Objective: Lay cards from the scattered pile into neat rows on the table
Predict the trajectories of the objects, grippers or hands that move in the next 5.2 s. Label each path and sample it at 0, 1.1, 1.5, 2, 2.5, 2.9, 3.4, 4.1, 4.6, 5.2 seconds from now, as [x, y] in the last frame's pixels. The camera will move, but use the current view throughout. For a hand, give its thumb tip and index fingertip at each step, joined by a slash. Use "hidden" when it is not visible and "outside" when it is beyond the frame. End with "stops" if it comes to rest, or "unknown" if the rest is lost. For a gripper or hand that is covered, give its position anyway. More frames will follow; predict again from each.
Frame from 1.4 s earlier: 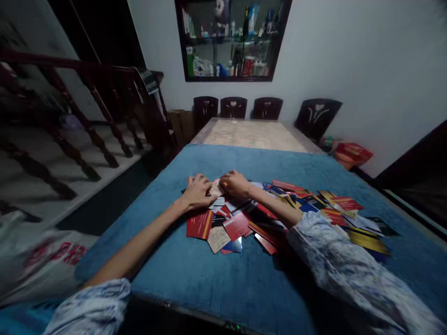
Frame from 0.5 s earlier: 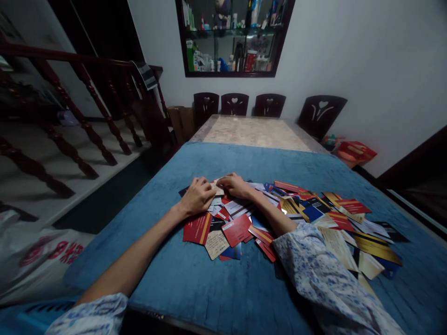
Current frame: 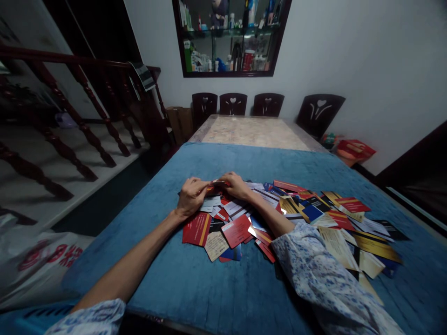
beige card: [216, 184] [212, 181] [212, 181] [215, 177] [213, 170] [208, 164] [204, 161] stops
left hand: [206, 186]/[212, 184] [202, 186]/[206, 176] [203, 186]/[207, 177] [206, 184]/[210, 171] [206, 176]/[209, 167] [201, 170]/[204, 162] [196, 166]/[201, 160] [196, 166]/[201, 164] [195, 169]/[200, 161] [191, 179]/[198, 174]
right hand: [222, 185]/[214, 184] [223, 182]/[218, 175] [223, 182]/[217, 176] [222, 184]/[220, 173] [219, 177]/[221, 168] [213, 171]/[215, 163] [210, 167]/[212, 163] [209, 166]/[211, 165] [210, 167]/[211, 160] [210, 172]/[207, 168]

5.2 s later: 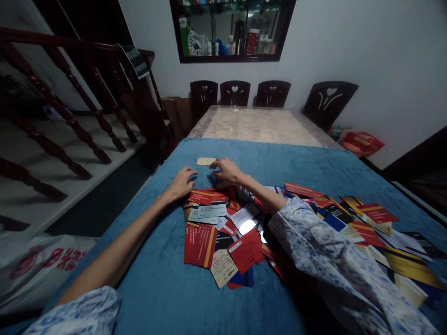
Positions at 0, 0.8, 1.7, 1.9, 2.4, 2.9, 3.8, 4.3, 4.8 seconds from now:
red card: [207, 196] [198, 197] [199, 194] [201, 191] [205, 187] [204, 185] [205, 185] [206, 187] [202, 187]
left hand: [192, 182]/[199, 175] [193, 197]/[200, 191] [192, 195]/[200, 194] [192, 192]/[200, 192] [192, 189]/[198, 187] [192, 188]/[197, 185] [191, 188]/[197, 184] [197, 188]/[198, 187] [190, 190]/[193, 180]
right hand: [213, 173]/[209, 169] [200, 206]/[204, 198] [204, 197]/[207, 197] [206, 190]/[206, 193] [217, 189]/[214, 190] [215, 187]/[212, 188] [208, 181]/[204, 177] [207, 184]/[204, 181] [212, 193]/[206, 181]

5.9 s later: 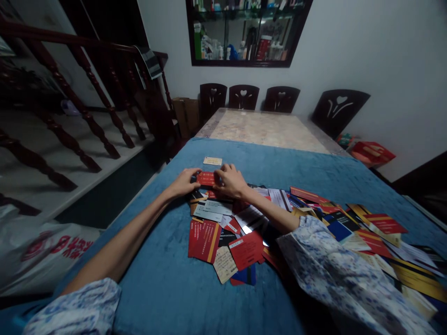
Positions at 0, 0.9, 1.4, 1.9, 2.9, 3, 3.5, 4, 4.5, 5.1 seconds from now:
left hand: [199, 184]/[202, 172] [200, 177]/[204, 170] [200, 176]/[204, 172] [202, 175]/[205, 173] [202, 176]/[206, 171] [203, 176]/[207, 171] [216, 180]/[222, 173] [221, 192]/[226, 188] [215, 197]/[218, 194] [214, 193]/[215, 195]
right hand: [214, 186]/[216, 178] [214, 178]/[217, 172] [215, 177]/[217, 173] [215, 177]/[217, 173] [233, 173]/[228, 169] [237, 174]/[232, 169] [248, 180]/[243, 175] [234, 189]/[230, 186] [228, 200]/[225, 192] [228, 191]/[227, 194]

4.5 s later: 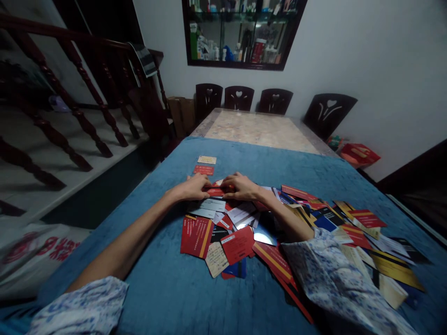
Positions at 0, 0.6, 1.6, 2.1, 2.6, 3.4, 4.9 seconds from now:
red card: [216, 192] [215, 188] [218, 182] [219, 178] [222, 175] [218, 183] [226, 167]
left hand: [208, 195]/[212, 192] [207, 191]/[208, 193] [206, 183]/[210, 185] [210, 185]/[214, 186] [207, 182]/[213, 179] [210, 184]/[214, 177] [217, 174]/[221, 164]
right hand: [221, 198]/[219, 190] [221, 189]/[221, 192] [224, 190]/[223, 188] [226, 181]/[224, 181] [226, 173]/[223, 170] [223, 181]/[218, 177] [233, 175]/[233, 165]

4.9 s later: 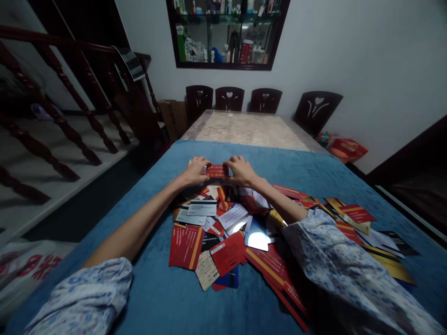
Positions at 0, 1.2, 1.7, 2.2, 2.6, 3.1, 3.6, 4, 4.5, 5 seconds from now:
black card: [232, 194] [232, 194] [232, 194] [232, 194] [232, 194] [232, 194] [232, 194] [232, 200] [232, 207] [229, 202]
left hand: [208, 178]/[212, 167] [210, 169]/[213, 165] [208, 169]/[213, 167] [208, 169]/[212, 168] [208, 170]/[213, 170] [211, 176]/[217, 173] [226, 185]/[223, 189] [223, 192]/[224, 193] [223, 198]/[227, 198] [231, 211]/[230, 201]
right hand: [224, 179]/[224, 168] [224, 169]/[225, 165] [223, 169]/[224, 165] [223, 170]/[225, 166] [226, 171]/[225, 165] [229, 176]/[226, 171] [228, 185]/[228, 184] [229, 193]/[230, 193] [230, 197]/[230, 197] [231, 191]/[230, 193]

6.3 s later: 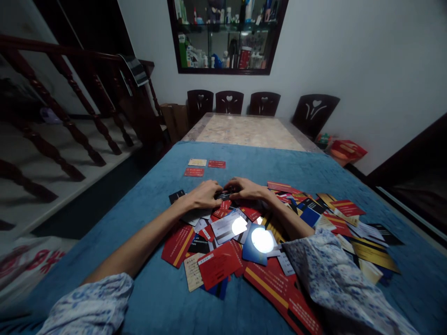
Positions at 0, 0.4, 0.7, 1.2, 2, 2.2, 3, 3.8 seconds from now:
black card: [225, 195] [223, 193] [221, 192] [217, 188] [220, 183] [221, 182] [226, 180] [218, 182]
left hand: [221, 200]/[221, 199] [213, 196]/[216, 196] [215, 197]/[217, 195] [205, 188]/[213, 191] [207, 183]/[214, 181] [208, 183]/[214, 181] [212, 180]/[218, 175] [207, 182]/[212, 176]
right hand: [230, 197]/[223, 191] [229, 197]/[222, 190] [227, 196]/[222, 191] [226, 185]/[226, 190] [229, 187]/[228, 189] [230, 187]/[227, 187] [227, 175]/[225, 175] [231, 183]/[225, 178]

